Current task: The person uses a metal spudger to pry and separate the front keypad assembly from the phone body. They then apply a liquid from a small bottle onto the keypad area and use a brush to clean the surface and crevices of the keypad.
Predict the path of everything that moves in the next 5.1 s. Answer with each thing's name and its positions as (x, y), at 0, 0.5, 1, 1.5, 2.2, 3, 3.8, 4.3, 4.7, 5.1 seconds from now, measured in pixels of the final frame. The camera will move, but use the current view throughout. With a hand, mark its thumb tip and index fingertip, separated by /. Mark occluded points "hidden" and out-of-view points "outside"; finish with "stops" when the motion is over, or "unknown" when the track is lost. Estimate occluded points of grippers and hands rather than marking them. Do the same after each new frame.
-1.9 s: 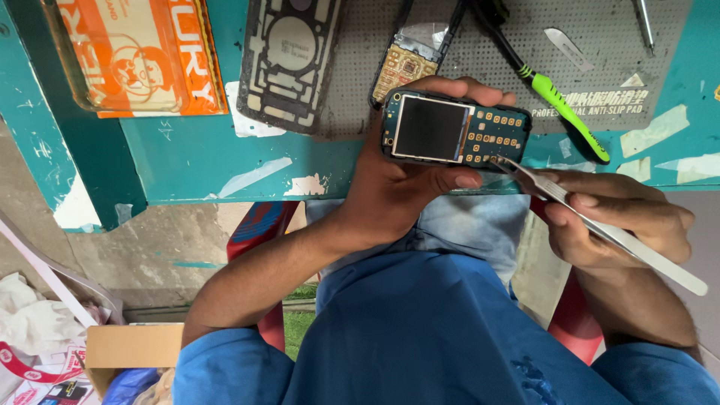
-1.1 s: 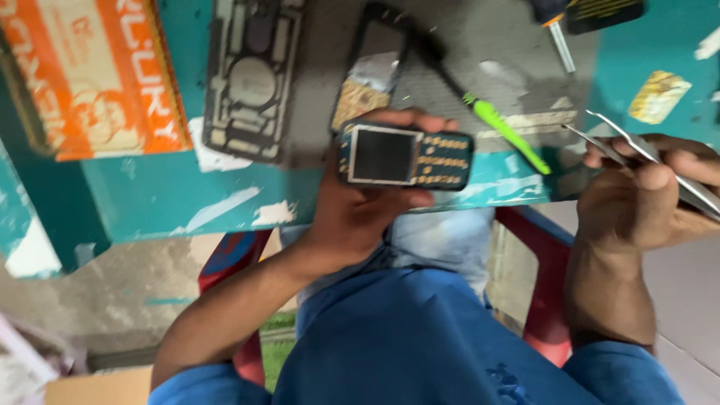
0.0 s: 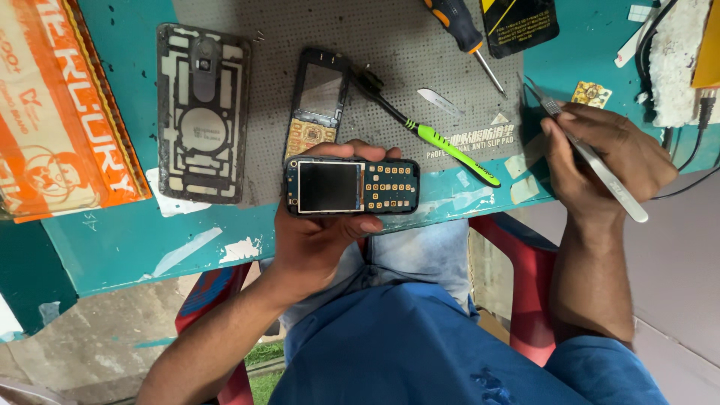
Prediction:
opened phone body with screen and circuit board: (352, 186) (355, 187) (354, 187) (355, 188) (360, 186) stops
metal tweezers: (587, 154) (577, 158) (589, 152) (619, 156) (510, 263) (501, 255) (502, 257) (496, 255) (577, 187) (637, 117)
left hand: (375, 226)/(352, 160) (378, 227)/(354, 161) (377, 226)/(354, 161) (381, 228)/(354, 162) (383, 226)/(358, 163) (385, 231)/(359, 166) stops
right hand: (545, 115)/(570, 122) (540, 120)/(563, 128) (545, 122)/(569, 124) (575, 129)/(600, 122) (484, 237)/(500, 235) (474, 240)/(496, 226) (476, 248)/(497, 230) (472, 241)/(495, 226) (592, 197)/(579, 183) (607, 141)/(598, 153)

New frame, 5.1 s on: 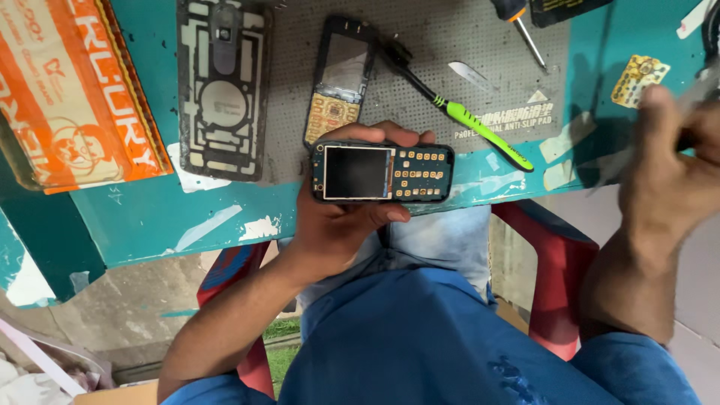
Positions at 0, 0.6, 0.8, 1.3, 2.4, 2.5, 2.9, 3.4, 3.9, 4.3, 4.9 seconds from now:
opened phone body with screen and circuit board: (382, 173) (384, 178) (387, 179) (389, 183) (390, 185) (389, 183) (388, 190) (390, 196) (394, 196) (397, 197) (399, 198)
metal tweezers: (698, 96) (601, 98) stops
small flat metal blade (spudger): (470, 77) (470, 77) (470, 77) (483, 82) (519, 157) (500, 183) (475, 187) (467, 187) (469, 180) (464, 176) (453, 186)
left hand: (404, 219)/(380, 149) (406, 219)/(380, 150) (408, 223)/(385, 156) (410, 229)/(388, 158) (412, 230)/(389, 161) (411, 226)/(388, 160) (412, 233)/(384, 167) (416, 237)/(385, 173) (419, 238)/(390, 175) (423, 240)/(392, 176) (426, 236)/(397, 176)
right hand: (657, 124)/(644, 138) (492, 116)/(510, 96) (493, 109)/(510, 93) (503, 104)/(513, 88) (543, 168)/(537, 149) (523, 194)/(512, 180) (513, 197)/(498, 176) (501, 194)/(487, 174) (501, 190)/(490, 172) (497, 188)/(486, 171) (484, 195)/(475, 179)

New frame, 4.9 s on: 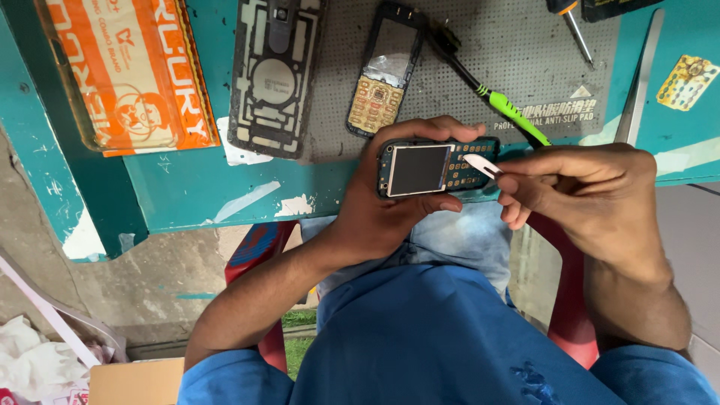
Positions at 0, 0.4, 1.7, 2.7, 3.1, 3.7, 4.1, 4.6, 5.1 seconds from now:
opened phone body with screen and circuit board: (438, 168) (439, 168) (441, 168) (442, 170) (445, 172) (434, 149) (429, 146) (435, 141) (444, 142)
small flat metal blade (spudger): (486, 168) (481, 170) (487, 169) (482, 171) (476, 173) (498, 174) (485, 182) (468, 164) (478, 158)
left hand: (460, 208)/(439, 144) (457, 208)/(441, 144) (459, 209)/(443, 144) (461, 211)/(444, 146) (463, 211)/(450, 147) (434, 191)/(444, 109) (402, 156)/(446, 120) (405, 146)/(454, 118) (412, 149)/(459, 117)
right hand: (517, 177)/(509, 161) (516, 178)/(508, 162) (520, 177)/(513, 163) (515, 177)/(508, 163) (508, 184)/(500, 170) (521, 184)/(524, 165) (505, 199)/(515, 190) (491, 179)/(488, 178) (498, 171)/(504, 180)

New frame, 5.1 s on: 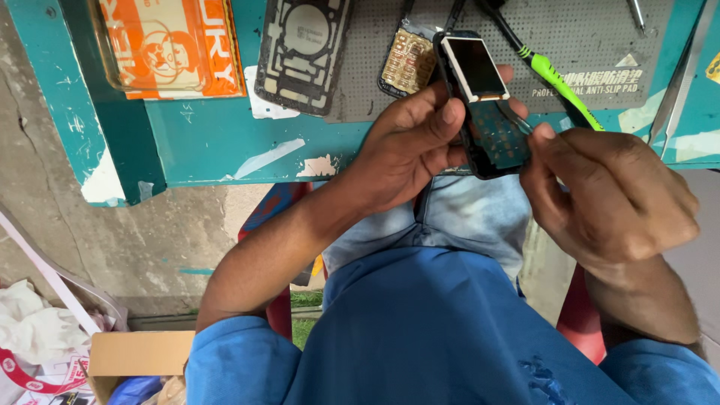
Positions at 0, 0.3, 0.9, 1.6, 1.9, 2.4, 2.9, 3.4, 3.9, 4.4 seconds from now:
opened phone body with screen and circuit board: (481, 104) (479, 105) (473, 108) (472, 120) (500, 162) (500, 170) (506, 179) (512, 187) (474, 140) (458, 114)
small flat metal blade (spudger): (516, 119) (515, 120) (510, 124) (536, 149) (563, 148) (604, 185) (629, 165) (580, 162) (540, 159) (523, 166)
left hand: (451, 104)/(496, 81) (457, 105)/(495, 81) (456, 110)/(487, 85) (469, 152)/(486, 99) (491, 216)/(515, 144) (485, 228)/(511, 177) (486, 236)/(523, 155) (487, 241)/(523, 163) (464, 191)/(493, 117) (437, 153)/(481, 87)
right hand: (537, 134)/(544, 142) (537, 138)/(549, 141) (532, 142)/(546, 139) (571, 143)/(584, 127) (617, 143)/(619, 126) (630, 183)/(644, 163) (651, 188)/(646, 165) (663, 177)/(656, 156) (573, 153)/(584, 152) (536, 166)/(558, 161)

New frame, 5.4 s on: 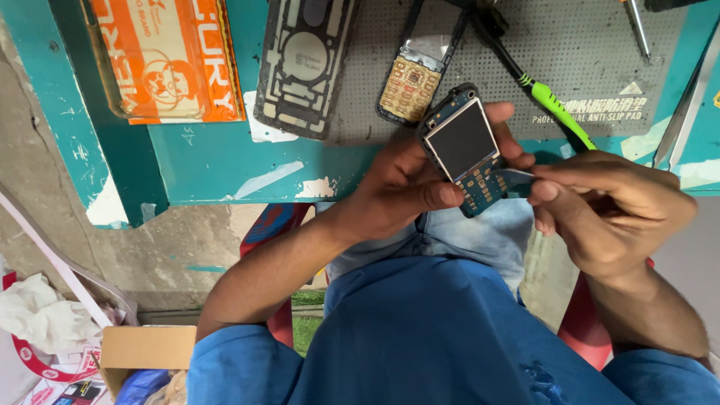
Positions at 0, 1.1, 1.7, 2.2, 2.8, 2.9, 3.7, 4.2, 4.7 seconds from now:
right hand: (546, 174)/(547, 168) (542, 167)/(549, 163) (550, 178)/(552, 167) (532, 180)/(539, 166) (553, 178)/(556, 168) (557, 178)/(559, 170) (607, 208)/(594, 190) (520, 187)/(539, 192) (521, 186)/(533, 191)

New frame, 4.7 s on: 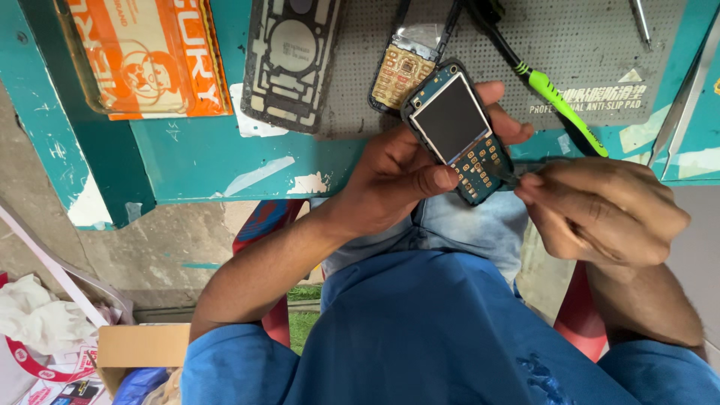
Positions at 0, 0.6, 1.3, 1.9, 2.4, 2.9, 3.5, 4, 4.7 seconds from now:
right hand: (521, 175)/(533, 181) (519, 175)/(534, 178) (519, 175)/(536, 171) (519, 175)/(535, 167) (525, 179)/(537, 170) (525, 180)/(538, 168) (530, 173)/(534, 169) stops

